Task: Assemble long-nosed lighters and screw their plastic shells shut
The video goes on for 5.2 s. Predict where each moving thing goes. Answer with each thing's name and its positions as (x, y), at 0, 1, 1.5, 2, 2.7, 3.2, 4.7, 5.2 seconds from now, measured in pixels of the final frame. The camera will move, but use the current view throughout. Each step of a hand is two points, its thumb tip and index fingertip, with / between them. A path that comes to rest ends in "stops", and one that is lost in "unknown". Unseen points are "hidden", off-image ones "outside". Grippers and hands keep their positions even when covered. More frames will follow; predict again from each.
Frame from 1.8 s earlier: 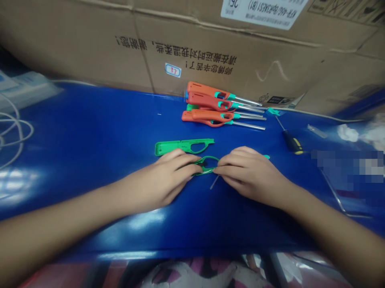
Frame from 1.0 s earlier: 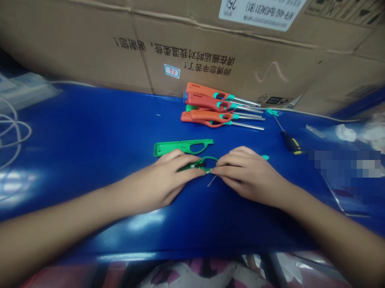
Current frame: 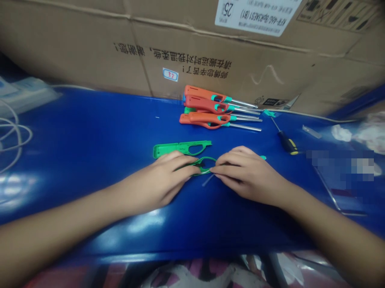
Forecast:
teal plastic trigger: (269, 114) (269, 114) (269, 114) (269, 114) (269, 114) (270, 103) (223, 154) (212, 163)
clear lighter gas tank: (312, 132) (312, 132) (312, 132) (298, 123) (287, 115) hidden (284, 126) (284, 126)
right hand: (220, 176)/(212, 174) (223, 174)/(215, 173) (224, 168)/(217, 165) (295, 129)/(300, 122) (274, 122)/(276, 118) (267, 108)/(268, 104) (229, 156)/(225, 147) (223, 165)/(219, 166)

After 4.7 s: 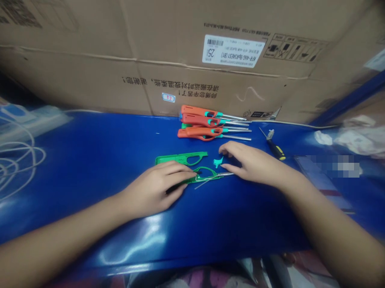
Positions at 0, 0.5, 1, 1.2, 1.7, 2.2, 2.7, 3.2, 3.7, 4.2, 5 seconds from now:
green lighter body with metal nozzle: (204, 177) (202, 179) (198, 183) (197, 184) (197, 185) (196, 185) (195, 186) (197, 184) (203, 181) stops
teal plastic trigger: (218, 162) (208, 171) (201, 177) (199, 180) (198, 180) (198, 180) (197, 181) (199, 182) (199, 179) stops
clear lighter gas tank: (271, 134) (271, 134) (271, 134) (271, 134) (271, 134) (271, 134) (271, 134) (271, 134) (271, 134) (271, 134) (227, 141)
left hand: (185, 184)/(200, 176) (189, 186)/(198, 177) (189, 188)/(200, 178) (189, 190)/(198, 182) (189, 189)/(196, 181) (189, 189)/(195, 181) (188, 189)/(194, 182) (188, 189)/(203, 176) (180, 190)/(202, 180) (180, 191)/(201, 183) (195, 186)/(203, 164)
right hand: (223, 165)/(220, 156) (218, 173)/(215, 174) (209, 179)/(210, 183) (208, 183)/(209, 186) (209, 183)/(207, 185) (209, 184)/(205, 186) (208, 185)/(205, 187) (209, 185)/(208, 186) (258, 130)/(254, 126) (279, 139)/(278, 136) (230, 145)/(225, 140)

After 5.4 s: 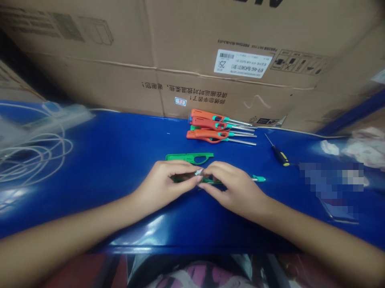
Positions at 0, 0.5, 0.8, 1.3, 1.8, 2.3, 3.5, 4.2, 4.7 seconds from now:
clear lighter gas tank: (198, 173) (195, 168) (194, 175) (193, 178) (192, 179) (191, 178) (193, 180) (192, 181) (195, 177)
left hand: (200, 179)/(204, 174) (196, 175)/(196, 174) (197, 180)/(197, 177) (199, 184)/(200, 180) (198, 184)/(199, 180) (198, 183)/(200, 179) (202, 183)/(200, 183) (201, 185)/(199, 184) (200, 183)/(200, 179)
right hand: (202, 185)/(202, 181) (207, 188)/(206, 191) (209, 180)/(208, 182) (208, 181)/(203, 183) (209, 177)/(205, 180) (209, 178)/(205, 182) (208, 179)/(207, 184) (207, 180)/(206, 184) (209, 173)/(210, 177)

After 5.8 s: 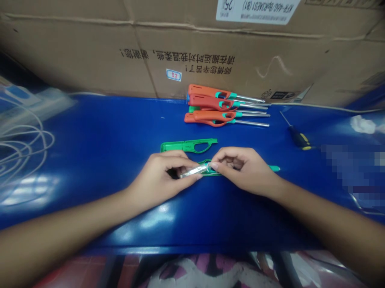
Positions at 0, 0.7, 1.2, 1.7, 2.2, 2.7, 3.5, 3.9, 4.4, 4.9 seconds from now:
green lighter body with metal nozzle: (209, 172) (209, 172) (206, 172) (204, 172) (204, 172) (204, 172) (204, 173) (204, 173) (204, 173) (200, 172)
left hand: (200, 175)/(202, 170) (195, 178)/(199, 167) (188, 174)/(191, 170) (187, 173)/(190, 172) (187, 173)/(188, 173) (186, 174)/(187, 173) (187, 175)/(188, 173) (187, 175)/(188, 173) (185, 174)/(190, 174) (186, 175)/(191, 175)
right hand: (210, 165)/(211, 170) (213, 161)/(208, 160) (214, 160)/(209, 160) (220, 176)/(217, 174) (222, 176)/(221, 177) (216, 176)/(212, 174) (219, 172)/(215, 174) (226, 172)/(222, 174) (226, 170)/(218, 167) (216, 198)/(196, 174)

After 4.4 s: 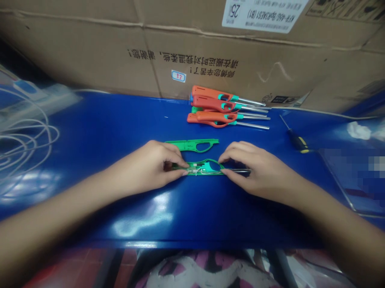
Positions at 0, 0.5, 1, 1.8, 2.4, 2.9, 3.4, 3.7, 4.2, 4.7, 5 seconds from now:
green plastic shell cover: (190, 145) (190, 145) (190, 145) (190, 145) (190, 145) (190, 145) (188, 144) (189, 142) (202, 159) (200, 166) (198, 167)
left hand: (187, 172)/(191, 172) (188, 172)/(192, 173) (188, 172)/(192, 176) (188, 174)/(191, 172) (188, 174)/(192, 169) (194, 179)/(207, 173) (178, 156)/(182, 149) (175, 151)/(181, 145) (193, 160)/(201, 153) (191, 175)/(199, 167) (188, 176)/(197, 168)
right hand: (227, 170)/(219, 166) (216, 195)/(197, 172) (214, 189)/(199, 166) (213, 190)/(197, 171) (225, 167)/(213, 161) (219, 172)/(223, 175) (234, 161)/(235, 165) (233, 170)/(240, 175) (224, 166)/(215, 149) (213, 176)/(205, 160) (213, 176)/(206, 162)

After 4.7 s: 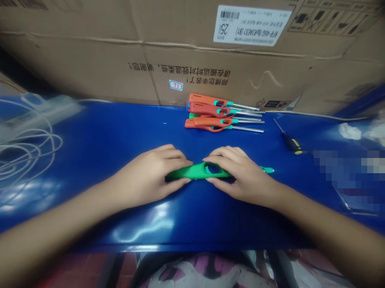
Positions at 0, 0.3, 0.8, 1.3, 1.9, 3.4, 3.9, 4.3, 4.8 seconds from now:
green lighter body with metal nozzle: (203, 174) (203, 174) (202, 175) (203, 171) (207, 158) (205, 176) (208, 168) (205, 164) (201, 150)
green plastic shell cover: (197, 170) (196, 171) (197, 171) (198, 169) (202, 155) (198, 175) (199, 167) (197, 163) (193, 148)
left hand: (189, 178)/(197, 170) (186, 179)/(195, 171) (186, 181)/(193, 172) (193, 180)/(195, 174) (188, 164)/(187, 160) (198, 185)/(206, 180) (190, 178)/(196, 169) (188, 174)/(193, 165) (181, 160)/(187, 150)
right hand: (210, 179)/(203, 164) (211, 179)/(203, 166) (210, 180)/(203, 167) (214, 174)/(215, 170) (222, 160)/(224, 157) (213, 182)/(209, 173) (222, 174)/(216, 169) (225, 164)/(226, 165) (232, 158)/(231, 143)

